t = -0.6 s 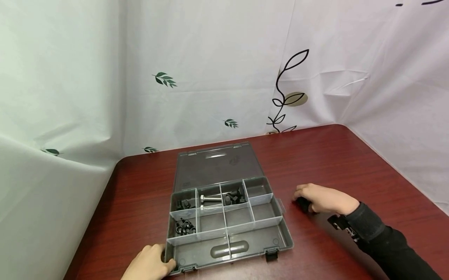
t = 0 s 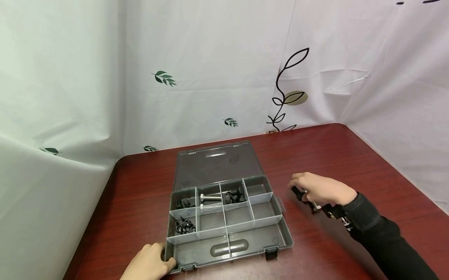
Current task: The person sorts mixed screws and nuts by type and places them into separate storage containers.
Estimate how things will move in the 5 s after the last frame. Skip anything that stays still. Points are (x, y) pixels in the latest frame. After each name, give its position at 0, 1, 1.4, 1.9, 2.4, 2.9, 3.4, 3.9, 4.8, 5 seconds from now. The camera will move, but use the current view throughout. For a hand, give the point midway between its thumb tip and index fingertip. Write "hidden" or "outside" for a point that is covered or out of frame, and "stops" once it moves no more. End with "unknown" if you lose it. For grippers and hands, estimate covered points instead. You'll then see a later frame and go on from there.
thick black hex bolt: (297, 192) (272, 187) (264, 186) (255, 185) (246, 186) (237, 187) (233, 187) (233, 194) hidden hidden
right hand: (296, 192) (272, 187) (261, 188) (252, 188) (243, 188) (233, 190) (227, 188) (228, 187) (245, 181) (249, 180)

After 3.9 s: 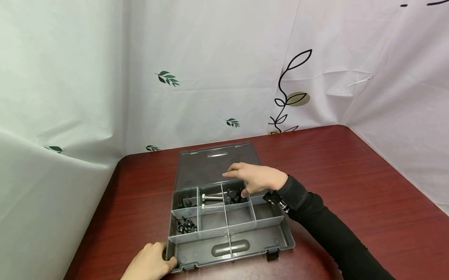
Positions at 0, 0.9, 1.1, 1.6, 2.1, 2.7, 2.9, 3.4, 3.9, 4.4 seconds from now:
right hand: (230, 187) (247, 181) (251, 180) (264, 178) (276, 177) (288, 180) (292, 183) (300, 194) (306, 203) (305, 202)

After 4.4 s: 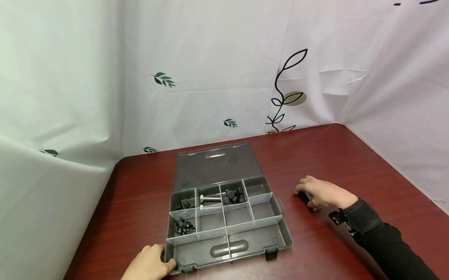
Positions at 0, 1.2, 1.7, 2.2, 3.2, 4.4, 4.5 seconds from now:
black hex bolt: (303, 197) (302, 196) (299, 189) (287, 183) (262, 179) (228, 182) (225, 182)
right hand: (302, 201) (300, 200) (297, 193) (286, 186) (258, 183) (224, 186) (220, 186)

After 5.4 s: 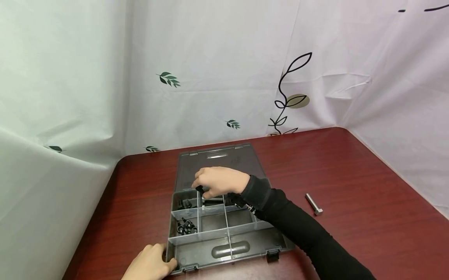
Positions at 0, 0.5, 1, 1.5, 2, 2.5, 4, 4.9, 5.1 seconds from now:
black hex bolt: (201, 190) (189, 192) (186, 201) hidden hidden hidden hidden hidden hidden
right hand: (194, 195) (181, 196) (180, 193) (188, 192) (200, 187) (214, 182) (254, 175) (278, 176) (282, 179)

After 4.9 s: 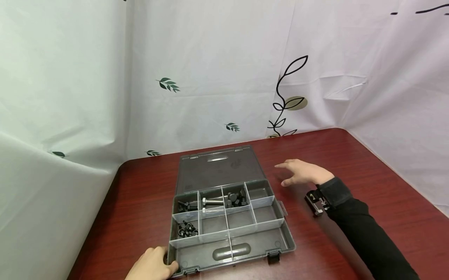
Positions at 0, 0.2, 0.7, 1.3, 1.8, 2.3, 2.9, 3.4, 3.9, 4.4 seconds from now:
long silver hex bolt: (312, 205) (312, 205) (312, 205) (312, 205) (314, 205) (313, 205) (311, 204) (304, 200) (288, 197) (270, 196)
right hand: (277, 178) (282, 181) (292, 190) (302, 205) (311, 210) (310, 209) (309, 208) (301, 202) (286, 199) (265, 198)

